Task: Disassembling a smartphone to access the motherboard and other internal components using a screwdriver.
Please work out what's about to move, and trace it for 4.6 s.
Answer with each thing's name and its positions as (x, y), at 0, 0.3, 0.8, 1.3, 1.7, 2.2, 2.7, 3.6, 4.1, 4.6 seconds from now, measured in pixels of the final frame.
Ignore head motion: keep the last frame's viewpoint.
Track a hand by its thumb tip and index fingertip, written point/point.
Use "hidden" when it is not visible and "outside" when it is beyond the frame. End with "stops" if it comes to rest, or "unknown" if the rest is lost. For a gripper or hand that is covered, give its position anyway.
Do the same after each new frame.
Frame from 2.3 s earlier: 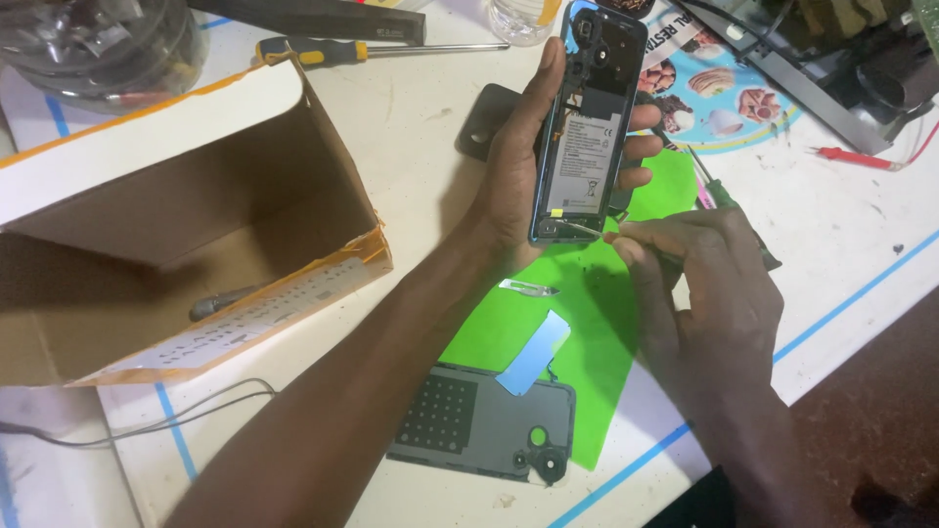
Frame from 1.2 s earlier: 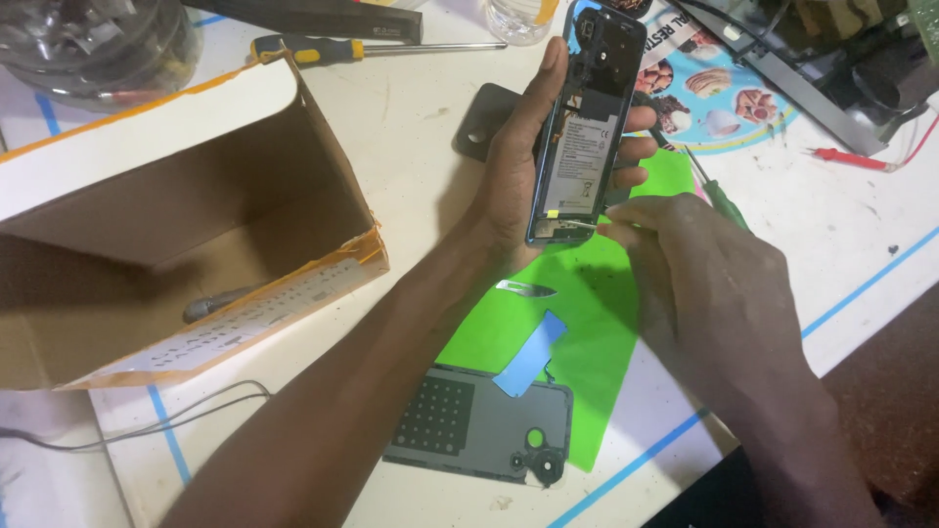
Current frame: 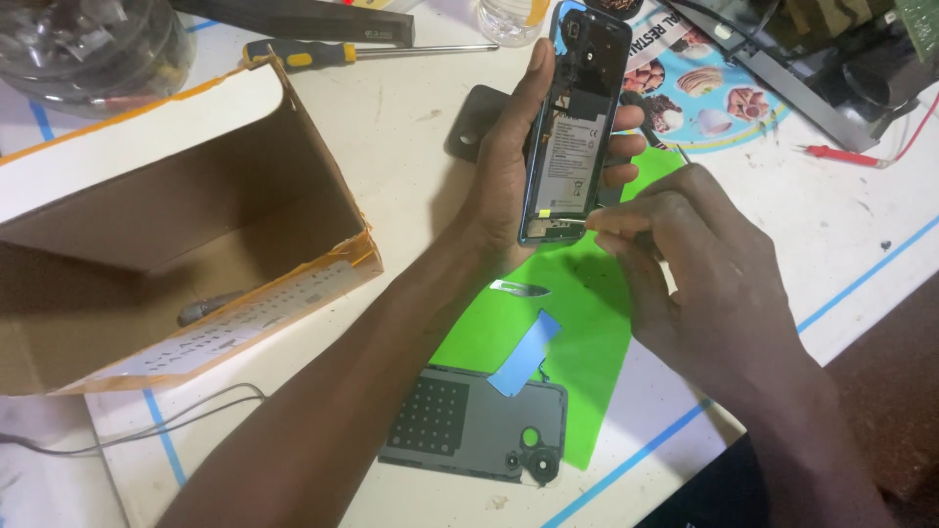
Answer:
small screwdriver with black and yellow handle: (622, 226) (621, 230) (619, 232) (658, 228) (645, 267) (645, 270) (694, 273) (642, 274) (631, 271) (633, 270)
left hand: (538, 53)/(627, 94) (537, 55)/(631, 96) (534, 55)/(630, 95) (529, 53)/(638, 87) (516, 53)/(642, 82) (527, 53)/(645, 77) (528, 52)/(648, 76) (522, 49)/(646, 78) (532, 46)/(655, 76) (526, 45)/(659, 83)
right hand: (612, 229)/(606, 221) (606, 230)/(612, 225) (618, 235)/(600, 223) (665, 235)/(643, 210) (644, 301)/(612, 252) (642, 317)/(612, 245) (662, 282)/(666, 252) (630, 271)/(631, 261) (622, 274)/(611, 259) (629, 272)/(610, 262)

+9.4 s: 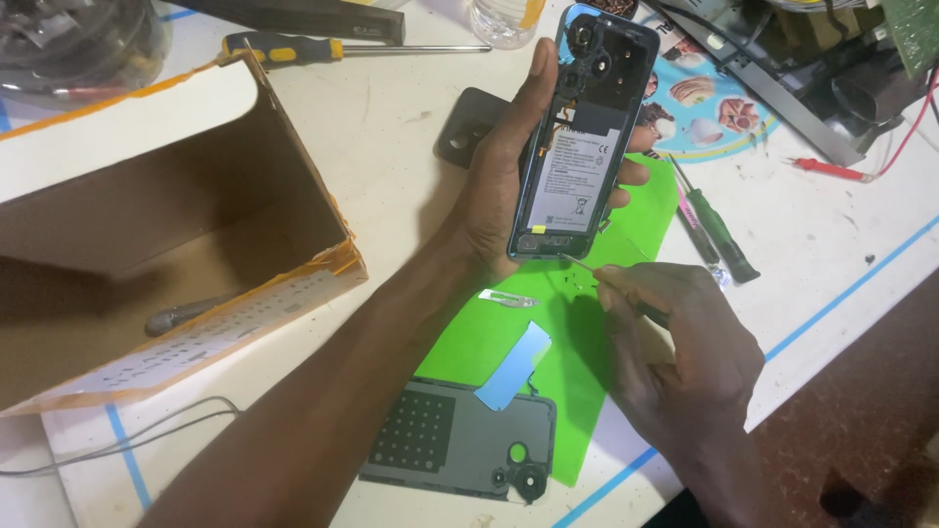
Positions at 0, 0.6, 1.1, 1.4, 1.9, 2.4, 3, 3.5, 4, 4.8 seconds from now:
opened smartphone with exposed battery: (582, 135) (575, 139) (577, 142) (576, 143) (578, 144) (577, 145) (574, 148) (570, 134) (557, 129) (573, 145)
small screwdriver with black and yellow handle: (625, 293) (617, 281) (629, 267) (629, 266) (636, 266) (637, 262) (654, 272) (670, 299) (641, 285) (643, 278)
left hand: (537, 60)/(648, 94) (549, 60)/(625, 107) (548, 61)/(633, 113) (543, 61)/(628, 116) (541, 64)/(627, 115) (537, 66)/(625, 119) (535, 67)/(624, 118) (509, 56)/(630, 81) (497, 49)/(618, 81) (530, 59)/(650, 121)
right hand: (610, 289)/(613, 279) (608, 275)/(598, 279) (621, 264)/(607, 256) (627, 263)/(611, 259) (628, 273)/(616, 252) (616, 262)/(633, 248) (626, 273)/(634, 259) (639, 309)/(661, 307) (616, 292)/(607, 265) (614, 307)/(602, 261)

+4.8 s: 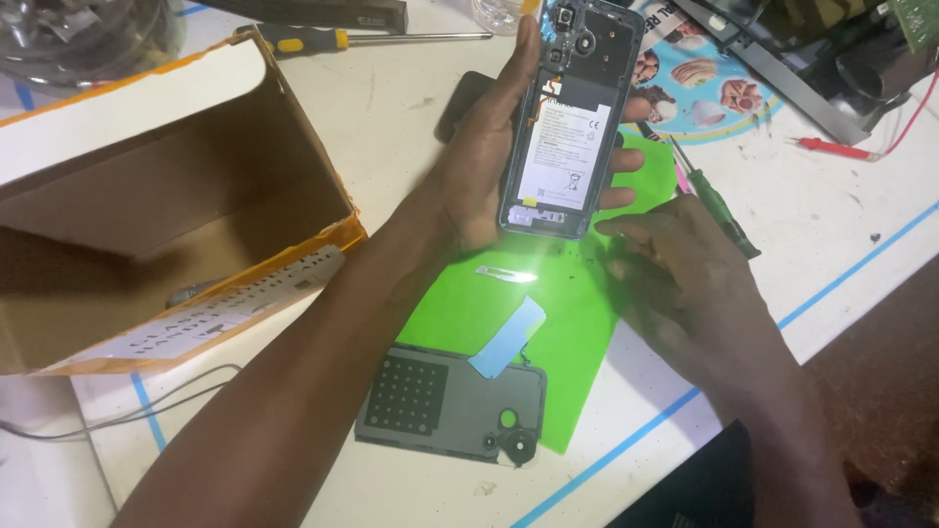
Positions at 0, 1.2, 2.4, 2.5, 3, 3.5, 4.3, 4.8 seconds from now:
small screwdriver with black and yellow handle: (640, 248) (635, 250) (637, 231) (633, 229) (636, 226) (627, 231) (637, 231) (638, 231)
left hand: (525, 33)/(644, 93) (538, 42)/(636, 127) (541, 48)/(635, 142) (540, 44)/(636, 144) (540, 43)/(634, 146) (537, 45)/(628, 146) (546, 48)/(632, 137) (540, 48)/(632, 130)
right hand: (612, 278)/(600, 233) (623, 249)/(633, 237) (624, 231)/(620, 226) (631, 234)/(615, 226) (619, 232)/(616, 207) (610, 235)/(595, 230) (621, 226)/(615, 234) (639, 231)/(618, 224)

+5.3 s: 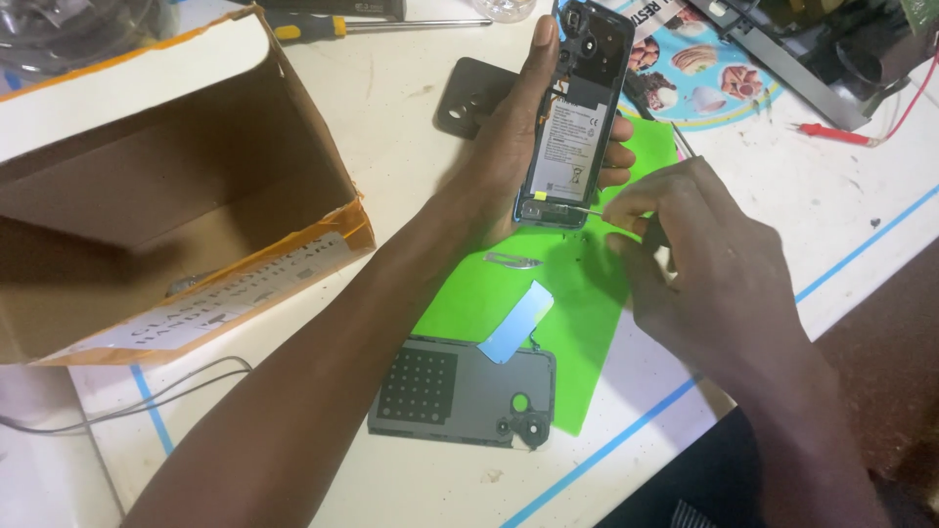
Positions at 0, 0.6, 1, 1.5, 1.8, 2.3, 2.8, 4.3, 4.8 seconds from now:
small screwdriver with black and yellow handle: (637, 224) (636, 222) (664, 230) (638, 248) (624, 248) (631, 251) (655, 251) (639, 236) (642, 228)
left hand: (540, 28)/(633, 121) (534, 31)/(634, 126) (522, 29)/(626, 92) (503, 23)/(626, 75) (505, 17)/(627, 76) (503, 19)/(620, 71) (501, 18)/(619, 68) (523, 22)/(624, 94) (525, 18)/(620, 102)
right hand: (618, 243)/(620, 220) (633, 224)/(618, 224) (648, 222)/(656, 221) (623, 261)/(604, 235) (606, 254)/(587, 237) (605, 271)/(595, 234) (684, 285)/(608, 207) (627, 232)/(633, 219) (621, 227)/(627, 218)

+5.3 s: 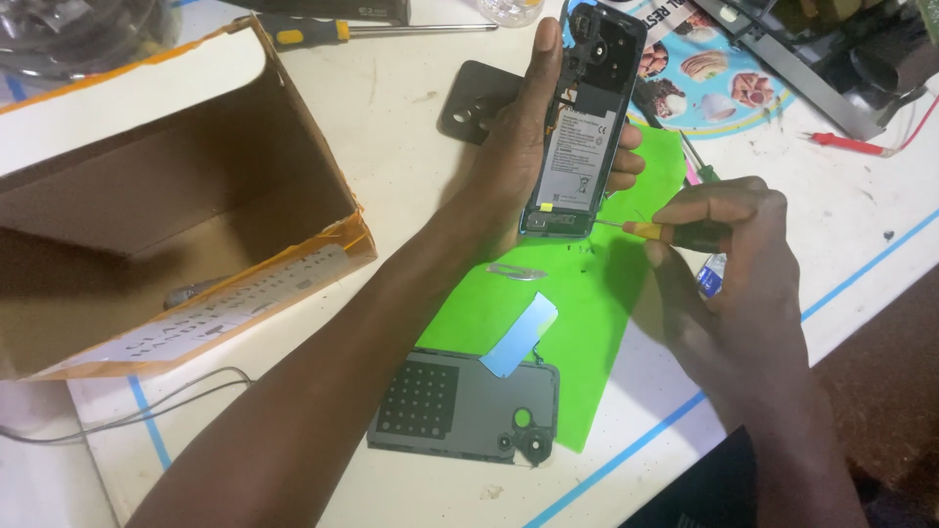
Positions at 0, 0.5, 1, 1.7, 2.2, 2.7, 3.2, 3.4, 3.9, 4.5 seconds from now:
small screwdriver with black and yellow handle: (660, 233) (661, 233) (661, 237) (698, 236) (658, 247) (654, 234) (655, 243) (682, 231) (681, 255) (668, 252)
left hand: (541, 38)/(639, 104) (542, 39)/(642, 92) (544, 37)/(644, 104) (524, 45)/(644, 102) (530, 46)/(657, 107) (528, 47)/(649, 107) (527, 41)/(654, 108) (528, 46)/(651, 108) (528, 48)/(649, 109) (540, 39)/(635, 92)
right hand: (651, 238)/(679, 209) (646, 240)/(665, 215) (629, 241)/(648, 227) (673, 239)/(676, 210) (615, 223)/(616, 245) (627, 223)/(613, 235) (630, 214)/(616, 250) (668, 200)/(640, 220) (618, 238)/(627, 211) (666, 247)/(667, 236)

